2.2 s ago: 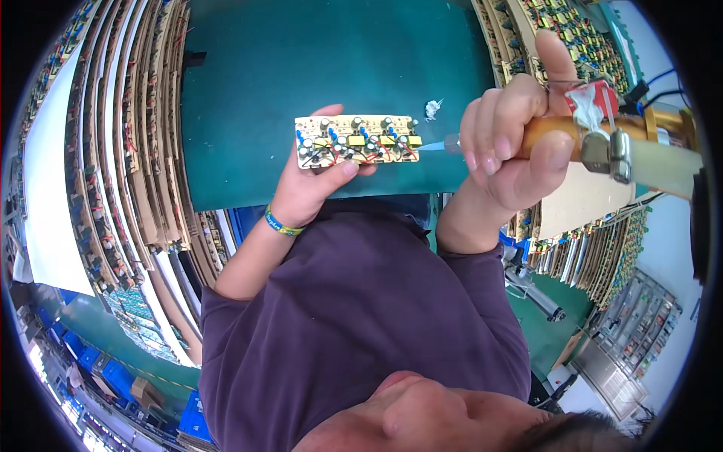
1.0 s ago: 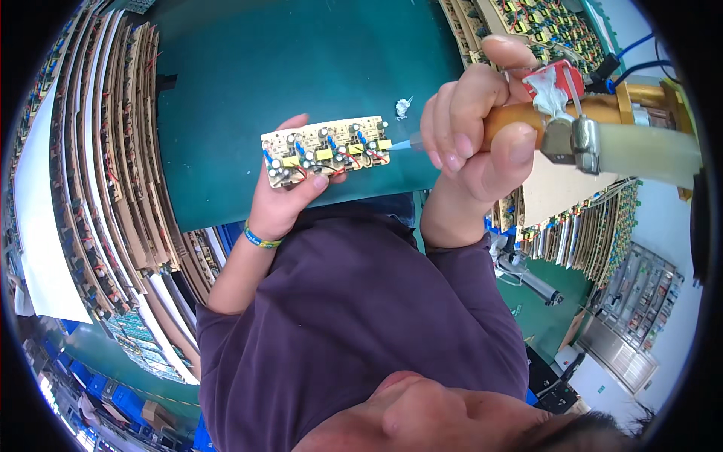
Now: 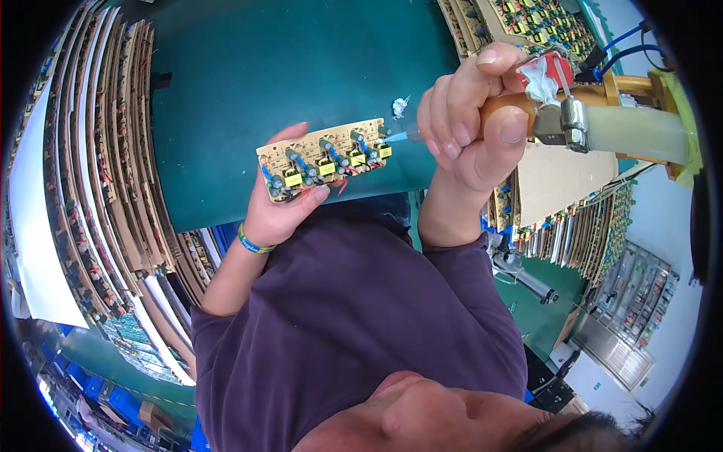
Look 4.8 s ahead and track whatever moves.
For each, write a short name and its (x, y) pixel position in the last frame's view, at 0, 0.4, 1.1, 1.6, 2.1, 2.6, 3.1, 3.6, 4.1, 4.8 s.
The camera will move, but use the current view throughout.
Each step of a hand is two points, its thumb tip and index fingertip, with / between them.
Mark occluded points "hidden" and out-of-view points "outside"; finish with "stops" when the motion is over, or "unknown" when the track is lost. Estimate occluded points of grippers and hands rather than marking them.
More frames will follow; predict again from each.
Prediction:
gold glue dispenser gun with blue nozzle: (533, 118) (536, 122) (524, 128) (528, 130) (515, 140) (522, 142) (512, 158) (502, 161) (527, 155) (538, 91)
circuit board with yellow transformers: (323, 158) (326, 161) (335, 164) (337, 165) (349, 168) (355, 169) (362, 171) (361, 171) (359, 167) (268, 145)
left hand: (326, 189)/(302, 127) (330, 189)/(306, 128) (340, 195)/(320, 134) (339, 193)/(320, 134) (351, 197)/(340, 135) unknown
right hand: (532, 134)/(477, 44) (548, 137)/(486, 24) (520, 149)/(460, 51) (522, 155)/(462, 30) (503, 170)/(440, 47) (509, 179)/(450, 54) (505, 204)/(434, 39) (496, 204)/(430, 72) (499, 193)/outside (513, 100)/(479, 26)

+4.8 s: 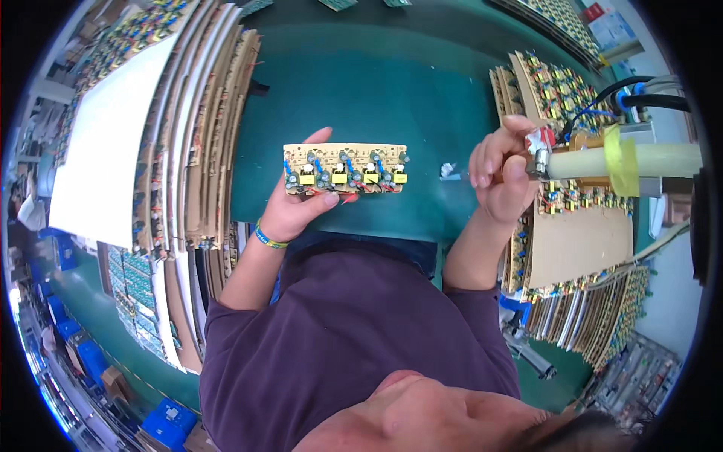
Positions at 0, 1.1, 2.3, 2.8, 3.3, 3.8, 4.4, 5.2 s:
gold glue dispenser gun with blue nozzle: (542, 160) (548, 145) (544, 140) (547, 142) (539, 136) (530, 141) (534, 162) (554, 168)
circuit board with yellow transformers: (345, 168) (59, 163) (78, 124) (78, 121) (75, 124) (71, 130) stops
circuit board with yellow transformers: hidden outside outside outside outside outside outside (424, 12)
left hand: (339, 195)/(328, 132) (41, 173)/(49, 156) (80, 145)/(63, 137) (79, 144)/(64, 134) (75, 143)/(61, 131) (149, 337)/(125, 317) (411, 21)/(421, 14) (413, 7)/outside
right hand: (523, 165)/(509, 111) (526, 154)/(518, 112) (511, 135)/(514, 111) (515, 142)/(512, 110) (514, 144)/(509, 106) (505, 144)/(505, 106) (514, 147)/(521, 116) (530, 153)/(538, 121)

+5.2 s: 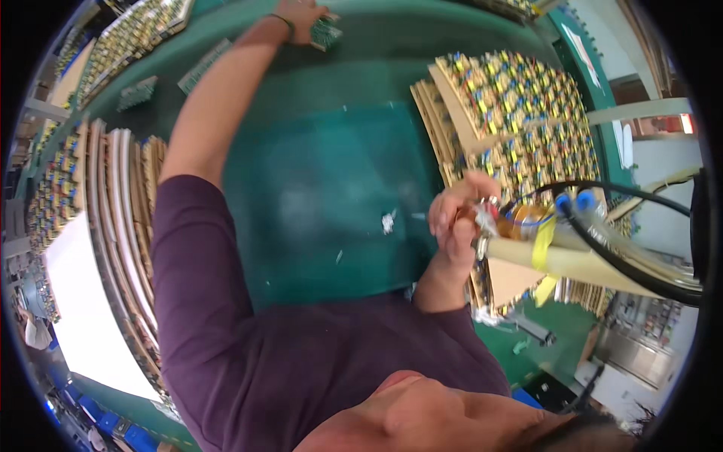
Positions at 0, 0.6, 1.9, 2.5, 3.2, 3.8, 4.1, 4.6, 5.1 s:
gold glue dispenser gun with blue nozzle: (497, 224) (487, 221) (480, 233) (468, 214) (471, 244) (470, 228) (469, 224) (460, 228) (483, 249)
circuit board with yellow transformers: (323, 33) (340, 35) (573, 180) (607, 177) (592, 187) (590, 197) (588, 199) (604, 213) hidden
circuit board with yellow transformers: (348, 22) (346, 34) (559, 155) (606, 175) (596, 187) (600, 195) (598, 193) (598, 193) hidden
left hand: (309, 32)/(326, 9) (323, 52)/(343, 23) (574, 211)/(581, 173) (473, 155)/(483, 151) (455, 267)/(479, 234) (455, 270)/(477, 248) (453, 269)/(468, 241) (440, 265)/(467, 239) (245, 47)/(250, 32)
right hand: (464, 231)/(474, 171) (454, 237)/(461, 176) (555, 226)/(600, 191) (596, 195)/(614, 178) (588, 212)/(601, 191) (581, 213)/(598, 195) (582, 214)/(592, 203) (581, 234)/(598, 216) (446, 264)/(465, 208)

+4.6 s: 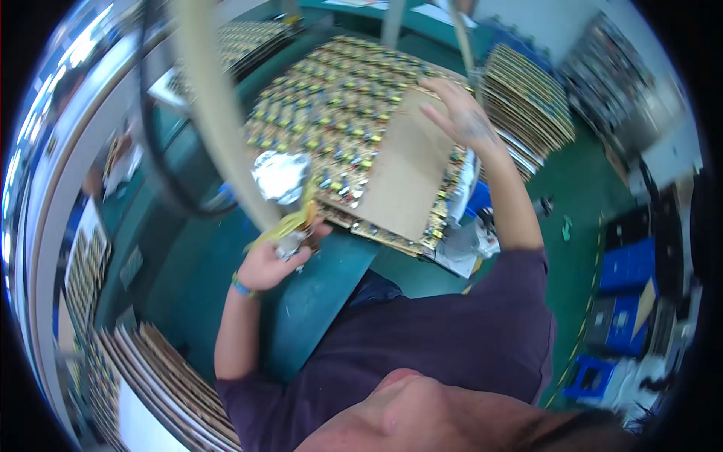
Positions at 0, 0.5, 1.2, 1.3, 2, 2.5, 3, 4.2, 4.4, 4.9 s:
gold glue dispenser gun with blue nozzle: (296, 220) (323, 216) (290, 227) (287, 243) (283, 286) (261, 304) (266, 295) (270, 289) (265, 293) (263, 294)
circuit board with yellow transformers: hidden (132, 255) (200, 258) (239, 307) (268, 334) (271, 331) (273, 328) stops
left hand: (312, 253)/(321, 220) (154, 226)/(149, 215) (219, 265)/(185, 239) (258, 313)/(221, 285) (281, 343)/(249, 321) unknown
right hand: (431, 116)/(428, 89) (308, 249)/(301, 205) (285, 256)/(263, 219) (290, 268)/(259, 233) (287, 299)/(248, 267) (266, 311)/(227, 282) (270, 309)/(229, 280) (275, 307)/(238, 287) (272, 307)/(228, 278) (268, 312)/(225, 280)

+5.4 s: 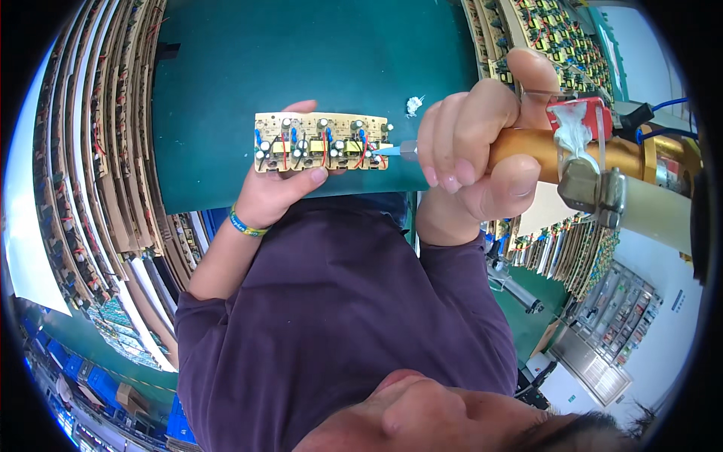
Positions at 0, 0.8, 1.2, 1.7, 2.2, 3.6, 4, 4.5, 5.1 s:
gold glue dispenser gun with blue nozzle: (567, 158) (561, 170) (563, 173) (565, 171) (560, 168) (547, 190) (556, 183) (558, 183) (553, 191)
circuit board with yellow transformers: (325, 142) (331, 143) (332, 144) (335, 146) (337, 147) (345, 151) (347, 152) (352, 153) (358, 150)
right hand: (538, 181)/(509, 35) (521, 193)/(485, 70) (522, 198)/(493, 85) (526, 203)/(491, 35) (520, 202)/(480, 37) (507, 233)/(478, 108) (524, 240)/(490, 40) (514, 224)/(477, 63) (522, 251)/(491, 50)

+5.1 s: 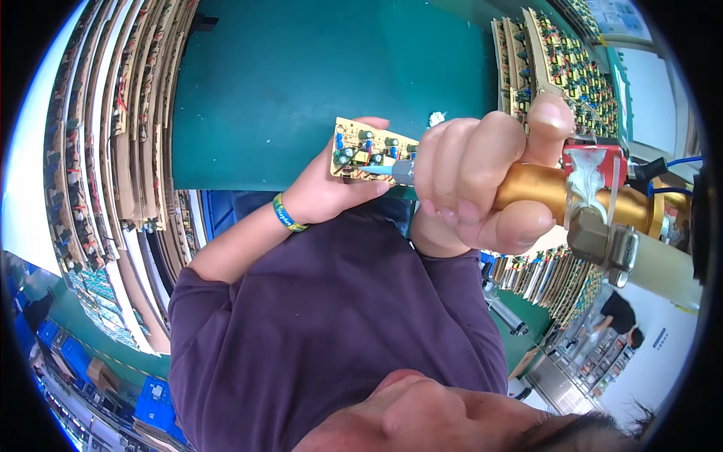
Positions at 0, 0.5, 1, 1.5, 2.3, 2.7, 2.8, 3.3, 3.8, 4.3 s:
gold glue dispenser gun with blue nozzle: (578, 201) (572, 202) (575, 202) (582, 198) (583, 204) (584, 206) (580, 209) (579, 211) (588, 190) (582, 191)
right hand: (549, 249)/(547, 89) (541, 249)/(535, 123) (545, 253)/(544, 95) (552, 251)/(553, 78) unknown

